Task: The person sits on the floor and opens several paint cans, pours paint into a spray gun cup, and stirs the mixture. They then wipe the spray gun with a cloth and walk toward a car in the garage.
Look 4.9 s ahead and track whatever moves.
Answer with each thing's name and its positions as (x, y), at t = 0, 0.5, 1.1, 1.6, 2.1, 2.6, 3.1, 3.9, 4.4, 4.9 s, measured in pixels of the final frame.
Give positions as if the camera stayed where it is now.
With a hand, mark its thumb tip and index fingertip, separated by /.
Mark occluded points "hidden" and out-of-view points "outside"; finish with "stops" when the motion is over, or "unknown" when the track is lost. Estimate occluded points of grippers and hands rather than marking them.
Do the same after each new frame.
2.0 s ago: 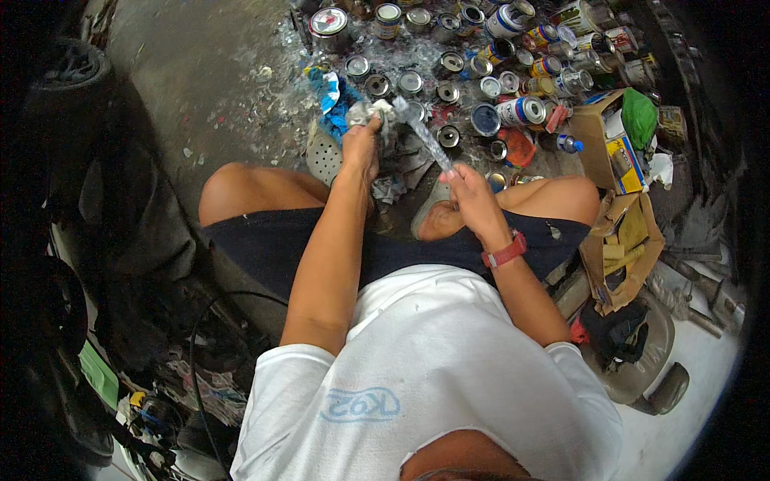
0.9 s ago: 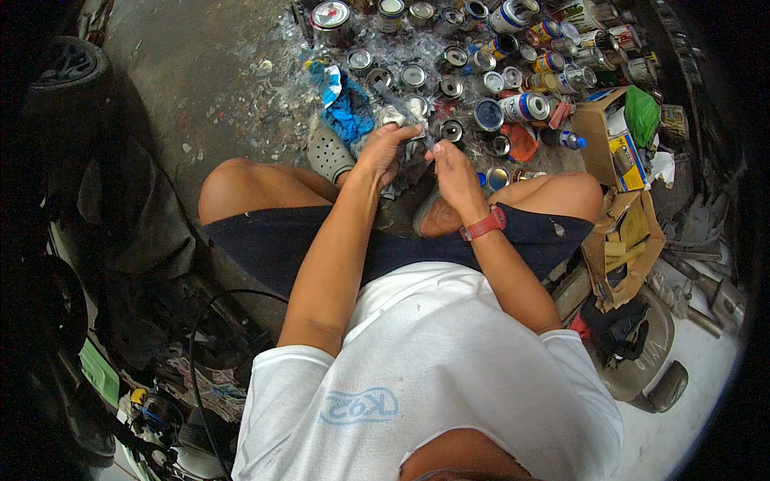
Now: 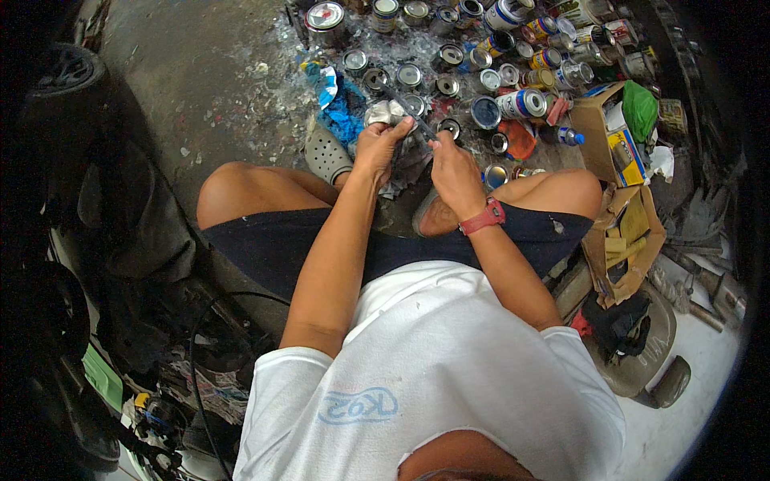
grey-white stained rag: (397, 139) (398, 144) (386, 142) (388, 139) (385, 144) (383, 146) (395, 153) (376, 106) (284, 31) (318, 51)
flat metal stirring stick: (410, 111) (419, 110) (414, 105) (389, 103) (409, 142) (420, 142) (389, 105) (501, 135) (530, 112) (544, 124)
left hand: (410, 119)/(406, 123) (409, 126)/(400, 119) (369, 123)/(366, 117) (392, 117)/(388, 110) (389, 117)/(386, 121) (366, 110)/(366, 116) (392, 123)/(396, 121) (372, 72)/(369, 73) outside (305, 25)/(295, 16)
right hand: (436, 143)/(438, 143) (440, 139)/(439, 139) (436, 139)/(429, 146) (412, 131)/(403, 140) (421, 155)/(418, 168) (457, 177)/(453, 187) (417, 129)/(418, 130) (529, 184)/(520, 184) (557, 167)/(545, 162) (579, 165)/(572, 154)

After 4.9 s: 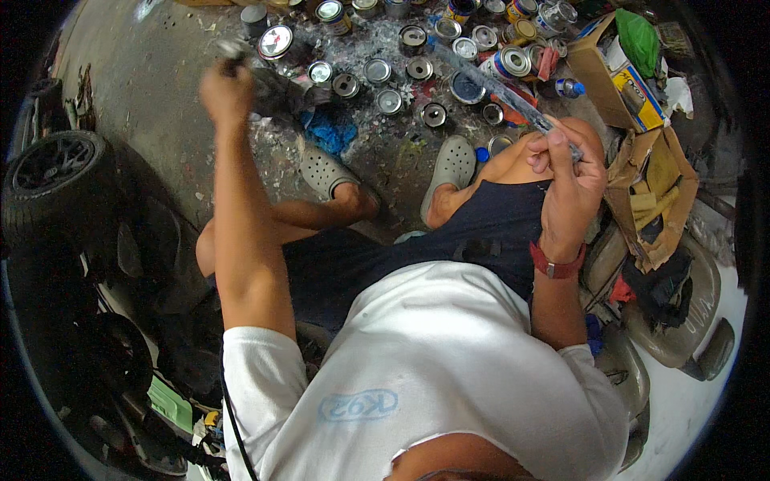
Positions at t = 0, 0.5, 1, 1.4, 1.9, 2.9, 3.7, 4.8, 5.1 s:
grey-white stained rag: (267, 87) (280, 99) stops
flat metal stirring stick: (499, 93) (494, 97) (398, 97) (360, 122) (318, 153) outside hidden hidden hidden
small tin with dark-spotted lid: (345, 87) (345, 87) (345, 87) (345, 87) (345, 87) (346, 91) (351, 124) (357, 106) (357, 106)
left hand: (245, 68)/(236, 61) (70, 122)/(63, 108) (301, 132)/(302, 101) (294, 106)/(293, 88) (269, 109)/(265, 97) (349, 107)/(346, 78) (354, 139)/(345, 111) (429, 128)/(441, 109) (433, 128)/(414, 96)
right hand: (554, 132)/(546, 119) (533, 62)/(513, 58) (390, 103)/(399, 89) (318, 120)/(324, 103) (306, 159)/(316, 154) outside/(427, 2) outside outside (441, 32)/(446, 23)

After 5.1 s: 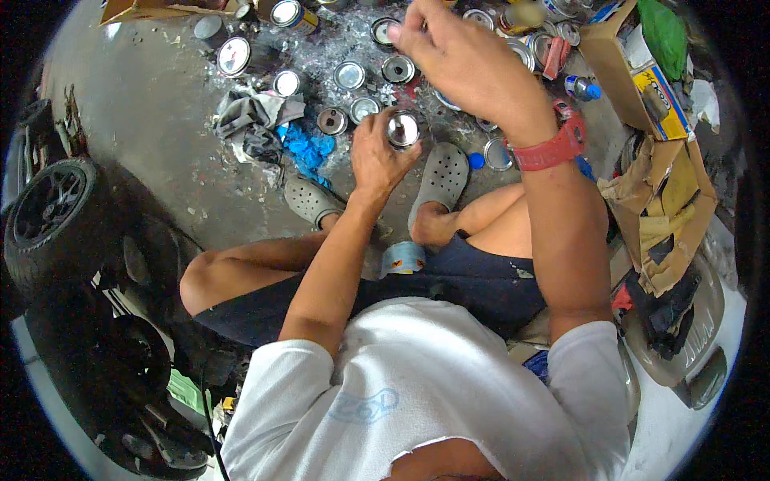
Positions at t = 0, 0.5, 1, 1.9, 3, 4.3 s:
flat metal stirring stick: hidden (455, 120) (373, 128) hidden hidden (428, 108)
small tin of black paint: (402, 131) (329, 143) (315, 147) (344, 146) (372, 106) (287, 163)
small round paint tin lid: (403, 129) (331, 139) (318, 140) (292, 147) (344, 138) hidden
left hand: (416, 145)/(392, 109) (359, 147)/(309, 123) (350, 144)/(296, 128) (301, 150)/(301, 128) (324, 139)/(339, 136) (324, 186)/(271, 140)
right hand: (405, 47)/(415, 29) (381, 129)/(380, 111) (361, 135)/(362, 111) (365, 164)/(345, 106) (388, 129)/(375, 77) (445, 27)/(405, 36)

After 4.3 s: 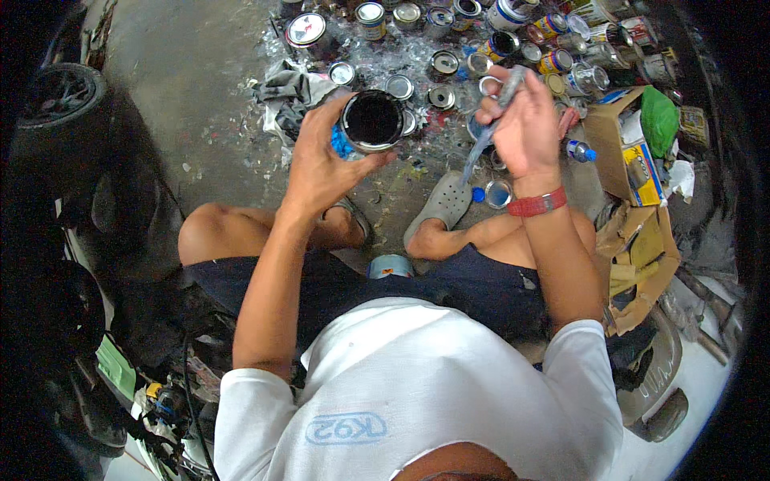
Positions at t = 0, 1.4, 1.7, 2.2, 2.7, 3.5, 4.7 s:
flat metal stirring stick: (493, 123) (490, 175) (482, 186) (489, 174) (485, 167) (444, 186) (479, 156)
small tin of black paint: (371, 123) (431, 175) (432, 176) (430, 173) (436, 180) (437, 182) (432, 171)
left hand: (385, 159)/(357, 100) (422, 202)/(427, 149) (418, 201)/(426, 148) (424, 202)/(421, 147) (430, 208)/(429, 152) (429, 212)/(429, 155) (427, 199)/(423, 141)
right hand: (526, 72)/(495, 67) (476, 178)/(475, 165) (466, 185)/(468, 175) (477, 175)/(495, 161) (482, 167)/(518, 147) (450, 186)/(455, 182) (487, 153)/(486, 139)

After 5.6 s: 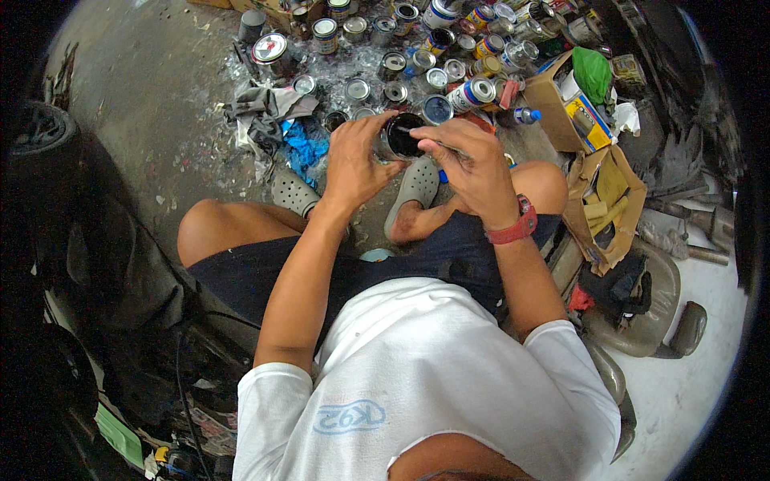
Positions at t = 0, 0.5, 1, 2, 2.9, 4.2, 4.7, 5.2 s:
flat metal stirring stick: (443, 144) (456, 133) (495, 131) (493, 146) (487, 148) (386, 114) (396, 85) (393, 86)
small tin of black paint: (403, 136) (400, 133) (400, 131) (418, 145) (420, 154) (381, 127) (386, 120) (380, 118)
tall blue and white can: (472, 95) (472, 95) (472, 95) (472, 95) (472, 95) (479, 95) (446, 100) (433, 113)
left hand: (401, 163)/(396, 114) (392, 160)/(387, 111) (405, 161)/(386, 113) (416, 177)/(408, 122) (414, 182)/(414, 130) (392, 145)/(370, 108) (396, 141)/(371, 104) (389, 140)/(363, 102)
right hand: (427, 144)/(424, 136) (479, 121)/(460, 122) (534, 125)/(511, 122) (530, 137)/(508, 135) (497, 135)/(482, 137) (457, 97)/(495, 87) (442, 123)/(455, 65) (434, 142)/(421, 80)

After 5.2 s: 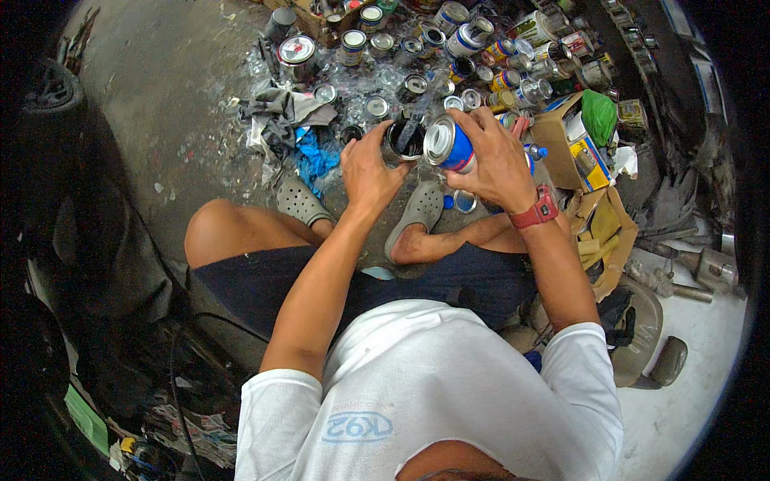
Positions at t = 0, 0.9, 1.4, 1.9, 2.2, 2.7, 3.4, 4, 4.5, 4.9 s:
flat metal stirring stick: (421, 111) (422, 115) (423, 116) (416, 111) (416, 114) (422, 119) (442, 154) (449, 153) (448, 147) (444, 148)
small tin of black paint: (404, 141) (407, 144) (409, 144) (404, 144) (405, 145) (409, 146) (415, 158) stops
tall blue and white can: (460, 144) (468, 146) (470, 133) (511, 131) (488, 123) (482, 126) stops
left hand: (409, 163)/(390, 123) (415, 165)/(393, 126) (418, 169)/(395, 128) (416, 165)/(393, 128) (414, 165)/(394, 126) (418, 168)/(397, 128) (416, 182)/(406, 138) stops
right hand: (456, 172)/(454, 112) (459, 166)/(451, 110) (461, 155)/(479, 106) (499, 126)/(530, 128) (479, 125)/(518, 121) (478, 126)/(512, 129) (431, 154)/(429, 150) (430, 157)/(428, 152) (431, 152)/(429, 147) (429, 150)/(430, 148)

